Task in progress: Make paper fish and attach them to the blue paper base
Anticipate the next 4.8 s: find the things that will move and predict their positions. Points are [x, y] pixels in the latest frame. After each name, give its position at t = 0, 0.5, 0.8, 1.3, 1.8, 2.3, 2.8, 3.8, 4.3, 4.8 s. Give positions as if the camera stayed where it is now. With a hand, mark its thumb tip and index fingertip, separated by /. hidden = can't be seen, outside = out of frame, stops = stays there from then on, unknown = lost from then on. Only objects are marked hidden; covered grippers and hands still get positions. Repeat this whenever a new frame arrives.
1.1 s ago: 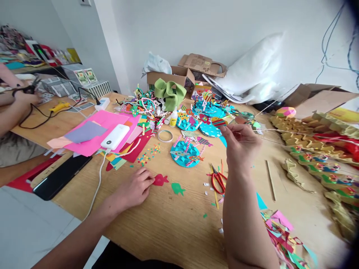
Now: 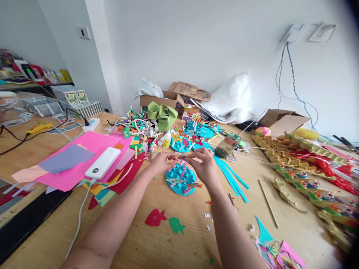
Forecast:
multicolored striped paper fish: [178, 158] [175, 158] [174, 159] [173, 161] [173, 161] [172, 160] [172, 159] [169, 159] [172, 160] [173, 161]
left hand: [176, 165]/[178, 156] [173, 163]/[177, 156] [172, 167]/[177, 158] [173, 168]/[176, 159] [173, 166]/[173, 159] [173, 163]/[172, 161] [174, 163]/[172, 162] [171, 162]/[171, 163] [172, 163]/[172, 160] [173, 165]/[174, 160]
right hand: [186, 156]/[186, 159] [180, 163]/[180, 163] [179, 162]/[178, 163] [177, 162]/[177, 163] [177, 161]/[177, 163] [176, 161]/[176, 164] [174, 160]/[173, 159] [173, 158]/[173, 160] [179, 153]/[179, 154] [188, 156]/[187, 157]

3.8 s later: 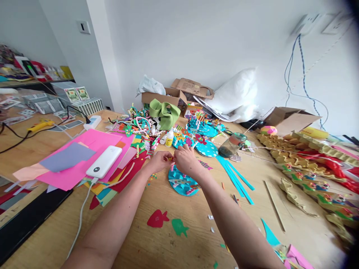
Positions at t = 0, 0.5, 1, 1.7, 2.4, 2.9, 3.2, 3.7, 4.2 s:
green paper fish: [179, 226] [179, 226] [179, 226] [179, 226] [176, 225] [177, 223] [180, 221] [194, 210] [196, 207]
multicolored striped paper fish: [172, 159] [175, 160] [176, 161] [178, 167] [178, 167] [178, 167] [178, 167] hidden hidden
left hand: [174, 162]/[173, 162] [175, 163]/[175, 159] [176, 165]/[177, 160] [174, 158]/[172, 141] [164, 147]/[162, 130] [163, 147]/[164, 128] [161, 145]/[162, 128] [193, 191]/[192, 185] [197, 201]/[195, 197]
right hand: [176, 158]/[176, 159] [182, 153]/[182, 153] [192, 156]/[191, 158] [196, 197]/[192, 195] [179, 235]/[184, 239] [177, 233]/[182, 237] [183, 229]/[184, 238] [203, 209]/[202, 219] [207, 206]/[205, 214]

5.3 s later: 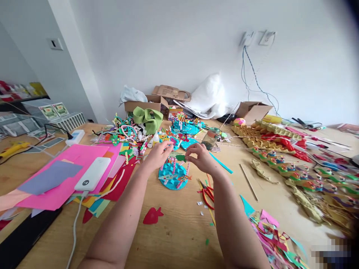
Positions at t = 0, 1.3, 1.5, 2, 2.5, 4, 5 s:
left hand: [173, 146]/[174, 146] [180, 149]/[176, 158] [180, 149]/[176, 158] [181, 150]/[177, 158] [178, 150]/[177, 156] [173, 157]/[178, 151] [176, 158]/[181, 152]
right hand: [185, 157]/[186, 159] [183, 161]/[182, 163] [183, 162]/[182, 164] [182, 163]/[182, 165] [183, 161]/[183, 162] [185, 162]/[184, 164] [181, 162]/[180, 163]

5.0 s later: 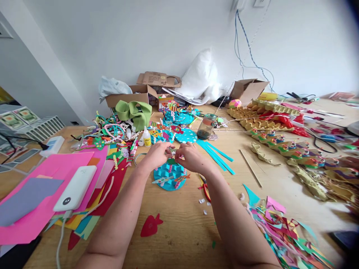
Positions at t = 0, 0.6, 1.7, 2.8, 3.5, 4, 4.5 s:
left hand: [170, 156]/[176, 147] [170, 155]/[175, 147] [169, 159]/[178, 152] [169, 159]/[177, 154] [169, 160]/[175, 157] stops

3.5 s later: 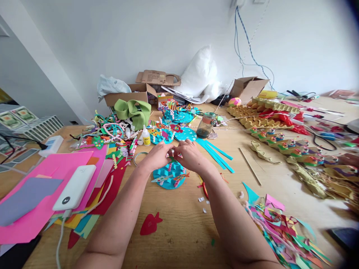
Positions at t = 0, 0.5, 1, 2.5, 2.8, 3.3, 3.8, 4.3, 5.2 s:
red paper fish with colored dots: [150, 223] [150, 223] [150, 223] [150, 223] [150, 223] [150, 223] [149, 226] [151, 226] [159, 226]
left hand: [168, 159]/[175, 156] [167, 159]/[174, 157] [168, 158]/[174, 157] [176, 157]/[175, 148] [170, 143]/[170, 140] [145, 150]/[143, 144] [142, 223]/[145, 218] [147, 238]/[149, 227] [146, 231]/[155, 216]
right hand: [174, 156]/[174, 156] [174, 156]/[175, 159] [174, 156]/[174, 158] [179, 147]/[180, 150] [180, 145]/[179, 148] [240, 126]/[232, 125] unknown

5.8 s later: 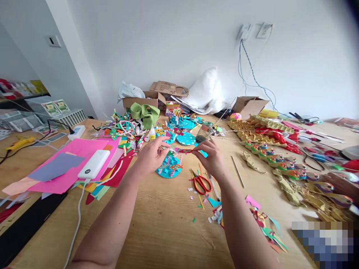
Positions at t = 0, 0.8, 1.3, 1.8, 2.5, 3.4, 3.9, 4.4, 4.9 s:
left hand: [168, 150]/[170, 140] [175, 141]/[181, 136] [179, 151]/[187, 146] [178, 153]/[188, 144] stops
right hand: [193, 151]/[192, 153] [190, 152]/[188, 152] [189, 157]/[187, 159] [188, 158]/[186, 159] [189, 157]/[187, 159] [188, 158]/[186, 159] [188, 158]/[186, 159] [182, 158]/[182, 158] [182, 158]/[181, 158]

